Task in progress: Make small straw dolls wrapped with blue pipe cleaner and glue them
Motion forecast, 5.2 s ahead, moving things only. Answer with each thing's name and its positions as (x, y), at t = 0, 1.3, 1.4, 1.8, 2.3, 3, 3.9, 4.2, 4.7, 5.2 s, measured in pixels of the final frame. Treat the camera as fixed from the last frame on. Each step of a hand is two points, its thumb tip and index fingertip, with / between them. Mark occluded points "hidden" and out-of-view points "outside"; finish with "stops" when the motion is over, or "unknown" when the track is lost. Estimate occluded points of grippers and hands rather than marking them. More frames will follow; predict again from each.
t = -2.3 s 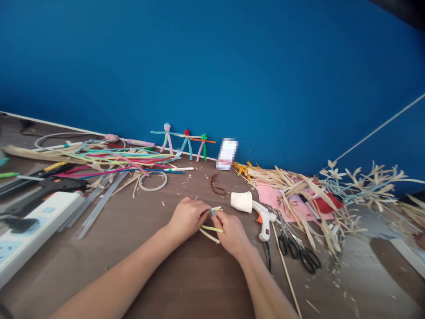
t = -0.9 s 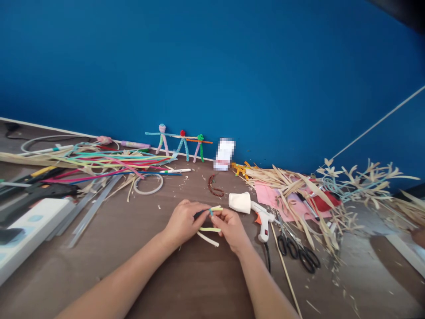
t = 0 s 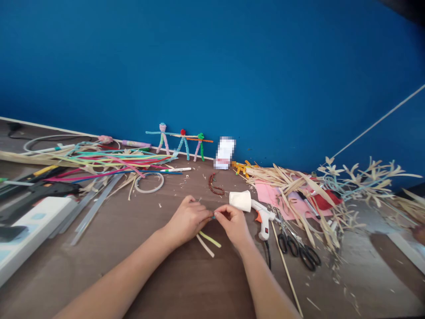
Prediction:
straw doll with blue head and partly wrapped body: (205, 230) (207, 219) (207, 218) (207, 220) (208, 218) (207, 218) (197, 217) (195, 219) stops

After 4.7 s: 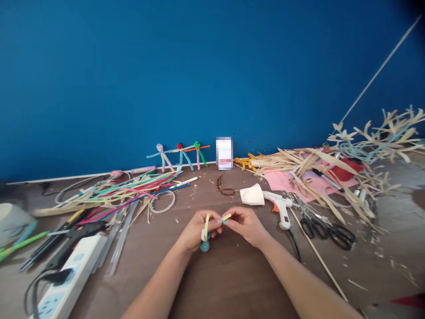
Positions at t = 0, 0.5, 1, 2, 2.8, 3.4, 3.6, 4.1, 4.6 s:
straw doll with blue head and partly wrapped body: (208, 229) (209, 229) (221, 228) (226, 233) (227, 235) (224, 227) (224, 230) (225, 231) (224, 226)
left hand: (224, 221)/(223, 227) (225, 222)/(224, 227) (224, 219)/(227, 222) (222, 220)/(224, 218) stops
right hand: (225, 221)/(222, 221) (225, 222)/(224, 221) (226, 218)/(225, 217) (227, 218)/(227, 218) (226, 218)/(228, 219) (224, 217)/(224, 217) (225, 215)/(227, 217) (226, 216)/(228, 219) (254, 208)/(257, 204)

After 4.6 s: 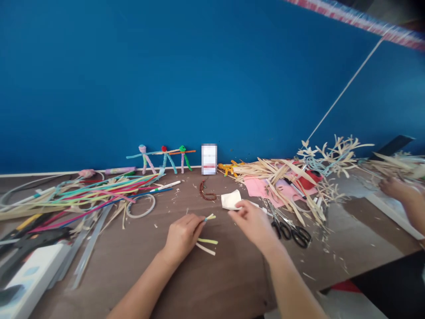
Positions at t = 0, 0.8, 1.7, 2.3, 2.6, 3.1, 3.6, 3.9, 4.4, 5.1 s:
straw doll with blue head and partly wrapped body: (203, 230) (202, 241) (195, 251) (197, 252) (197, 252) (196, 250) (197, 247) (199, 244) (194, 246) (190, 246)
white hot glue gun with orange trigger: (255, 206) (258, 213) (242, 228) (238, 232) (238, 233) (269, 211) (257, 210) stops
left hand: (202, 224)/(204, 221) (200, 232)/(205, 231) (197, 243)/(199, 238) (200, 244)/(202, 241) (200, 245)/(202, 240) (198, 243)/(202, 238) (199, 240)/(204, 238) (197, 243)/(205, 234) (181, 244)/(184, 224) (193, 247)/(194, 247)
right hand: (232, 213)/(235, 210) (259, 223)/(263, 221) (246, 245)/(244, 229) (246, 249)/(240, 230) (247, 249)/(240, 233) (267, 219)/(272, 218) (247, 223)/(243, 215) (207, 242)/(202, 240) (209, 235)/(205, 236) (198, 242)/(198, 251)

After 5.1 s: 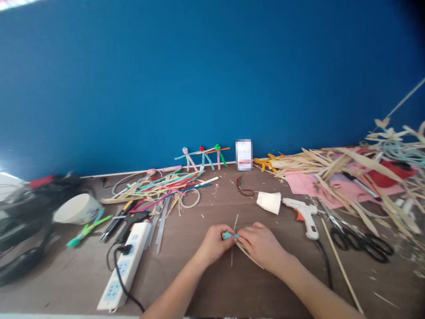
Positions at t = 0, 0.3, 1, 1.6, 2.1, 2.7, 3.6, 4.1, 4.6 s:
long light blue pipe cleaner: hidden hidden hidden hidden hidden hidden hidden (166, 167) (185, 184)
left hand: (236, 239)/(236, 239) (234, 240)/(236, 240) (196, 218)/(198, 214) (168, 183)/(171, 182) (175, 182)/(175, 182) (170, 177)/(171, 178) (176, 177)/(176, 178) (163, 169)/(164, 167) unknown
right hand: (240, 236)/(241, 243) (241, 237)/(240, 245) (261, 238)/(256, 230) (262, 243)/(257, 239) stops

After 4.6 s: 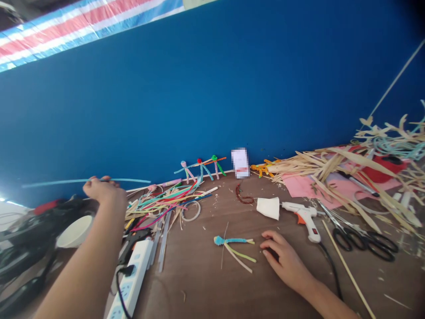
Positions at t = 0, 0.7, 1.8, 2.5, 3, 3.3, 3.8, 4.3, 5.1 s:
straw doll with blue head and partly wrapped body: (231, 244) (231, 244) (231, 244) (233, 243) (232, 243) (232, 244) (231, 242) (231, 244) (243, 248)
long light blue pipe cleaner: (184, 198) (220, 228) (267, 225) (273, 234) (273, 236) (264, 242) (278, 229) (348, 263) (265, 227)
right hand: (267, 250)/(262, 250) (260, 257)/(256, 266) (299, 257)/(289, 254) (299, 266)/(290, 257) (299, 267)/(287, 251) (298, 270)/(285, 254) (315, 266)/(302, 249) (338, 275)/(322, 247) (262, 229)/(260, 224)

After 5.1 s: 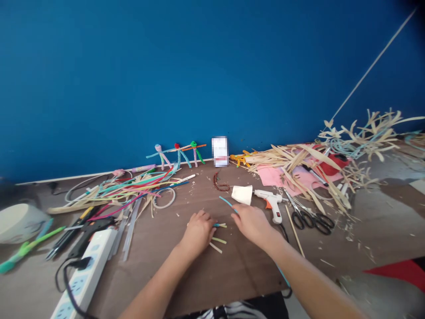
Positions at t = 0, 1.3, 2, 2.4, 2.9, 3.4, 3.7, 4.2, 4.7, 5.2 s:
straw doll with blue head and partly wrapped body: (216, 231) (214, 237) (213, 236) (213, 237) (214, 240) (215, 241) (214, 242) (214, 242) (217, 241) (215, 237)
long light blue pipe cleaner: (238, 212) (221, 227) (221, 228) (220, 229) (219, 229) (219, 231) (219, 232) (247, 284) (244, 275) (241, 269)
right hand: (235, 213)/(234, 210) (223, 225)/(222, 226) (223, 227)/(224, 229) (222, 229)/(222, 231) (221, 231)/(220, 234) (221, 231)/(222, 235) (220, 232)/(221, 238) (216, 230)/(218, 235) (218, 228)/(222, 232) (263, 213)/(265, 209)

